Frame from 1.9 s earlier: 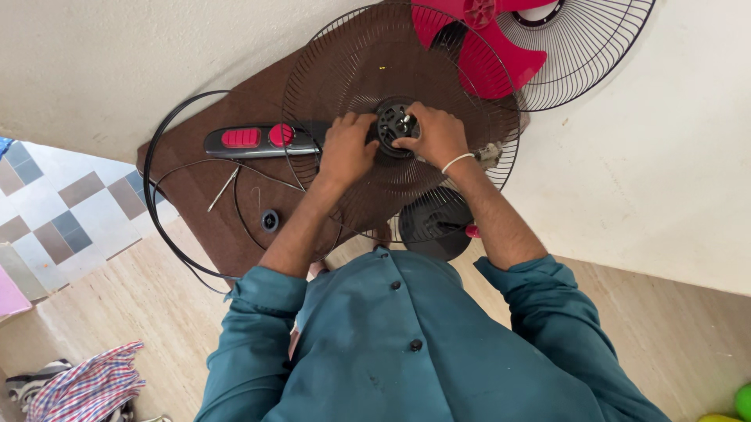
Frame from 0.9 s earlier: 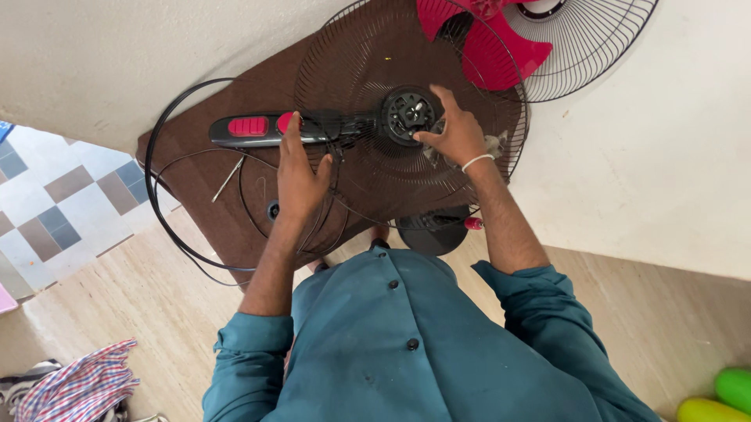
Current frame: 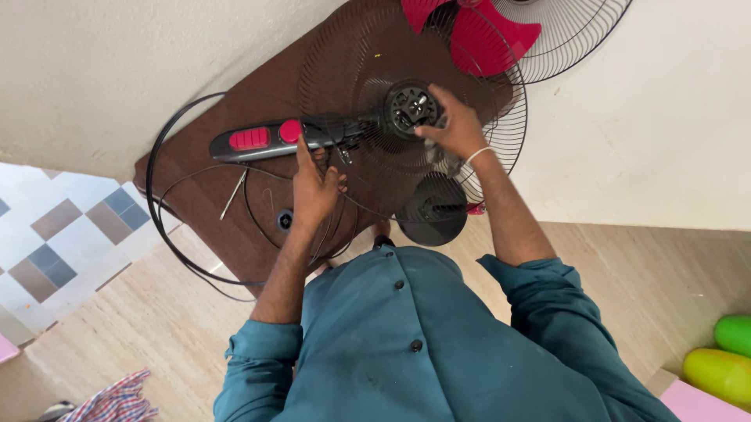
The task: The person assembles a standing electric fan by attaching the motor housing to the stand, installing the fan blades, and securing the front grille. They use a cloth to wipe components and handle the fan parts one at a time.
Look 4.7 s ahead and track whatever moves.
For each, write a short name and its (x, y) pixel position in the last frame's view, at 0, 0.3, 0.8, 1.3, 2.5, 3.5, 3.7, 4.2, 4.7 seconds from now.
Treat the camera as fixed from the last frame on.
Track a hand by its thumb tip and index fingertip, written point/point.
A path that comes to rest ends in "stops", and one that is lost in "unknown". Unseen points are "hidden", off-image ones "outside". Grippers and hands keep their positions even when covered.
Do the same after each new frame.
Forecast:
dirty grey cloth rag: (439, 152) (420, 182) (424, 157) (426, 157) (424, 147) (427, 145) (416, 142) (411, 129) (397, 110)
left hand: (332, 169)/(297, 135) (333, 166)/(300, 133) (337, 170)/(312, 141) (335, 166)/(310, 153) (331, 169)/(315, 153) (333, 167)/(318, 153) stops
right hand: (419, 134)/(432, 96) (400, 158)/(409, 126) (408, 139)/(420, 113) (396, 117)/(404, 81) (390, 112)/(408, 92) (392, 116)/(404, 85) (382, 107)/(413, 96) (381, 104)/(412, 89) (381, 105)/(407, 84)

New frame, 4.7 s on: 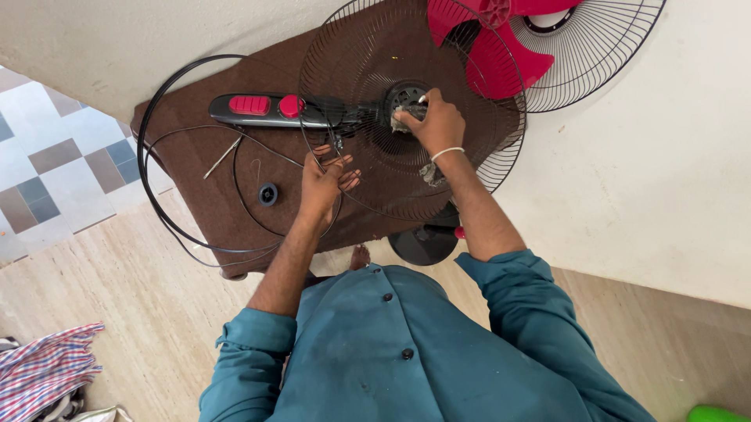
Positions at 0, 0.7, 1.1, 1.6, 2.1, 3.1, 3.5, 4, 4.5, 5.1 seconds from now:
dirty grey cloth rag: (411, 123) (409, 121) (423, 127) (419, 125) (423, 127) (427, 124) (408, 115) (416, 120) (404, 113) (422, 123)
right hand: (396, 116)/(425, 102) (396, 113)/(424, 115) (412, 124)/(425, 101) (402, 123)/(427, 104) (413, 130)/(413, 91) (421, 125)/(423, 92) (405, 116)/(425, 108) (407, 123)/(425, 94) (404, 114)/(425, 111) (413, 125)/(423, 97)

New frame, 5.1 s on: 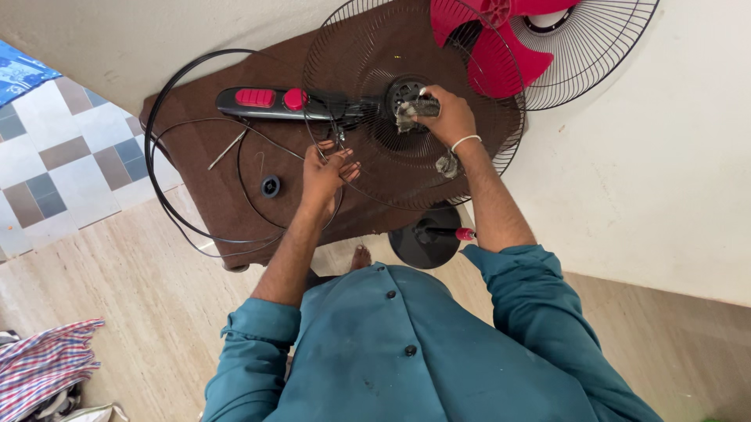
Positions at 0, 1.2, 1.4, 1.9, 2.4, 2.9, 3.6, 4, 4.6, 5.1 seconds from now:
dirty grey cloth rag: (422, 116) (400, 101) (399, 99) (399, 96) (370, 125) (310, 180) (241, 140) (255, 170) stops
left hand: (339, 155)/(331, 143) (337, 156)/(329, 144) (338, 156)/(331, 145) (339, 159)/(330, 146) (350, 155)/(310, 116) (295, 179)/(285, 164) (276, 165)/(253, 124) (291, 109)/(254, 73) (379, 101)/(373, 74) (387, 107)/(384, 87)
right hand: (413, 118)/(423, 90) (400, 107)/(426, 97) (399, 105)/(424, 106) (397, 102)/(422, 111) (369, 136)/(380, 112) (374, 195)/(353, 167) (457, 151)/(442, 133) (562, 77)/(567, 68) (519, 74)/(539, 52) (519, 70)/(529, 66)

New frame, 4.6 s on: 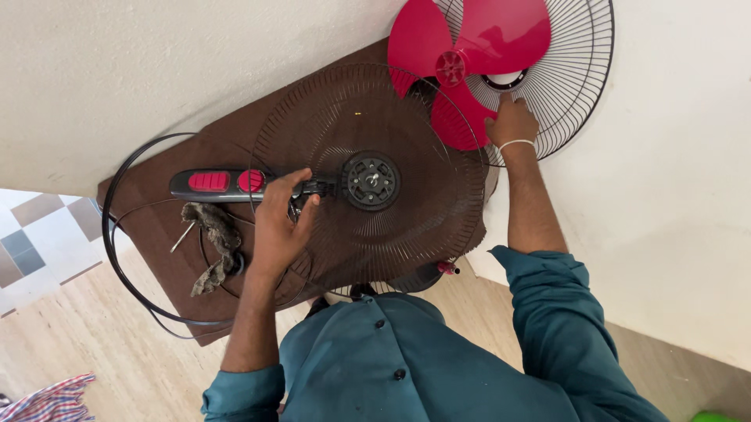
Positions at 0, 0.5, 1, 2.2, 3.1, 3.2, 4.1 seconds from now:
red three-blade fan propeller: (451, 67) (459, 66) (471, 44) (314, 234) (354, 257) (370, 265) (393, 243)
left hand: (316, 198)/(305, 174) (329, 198)/(325, 177) (336, 207)/(335, 188) (277, 219)/(310, 185) (349, 269)/(345, 210) (344, 279)/(339, 214) (332, 268)/(336, 230)
right hand: (486, 122)/(506, 99) (486, 119)/(496, 114) (502, 106)/(508, 103) (392, 258)/(395, 233) (380, 262)/(386, 187) (413, 258)/(397, 182) (435, 243)/(415, 174)

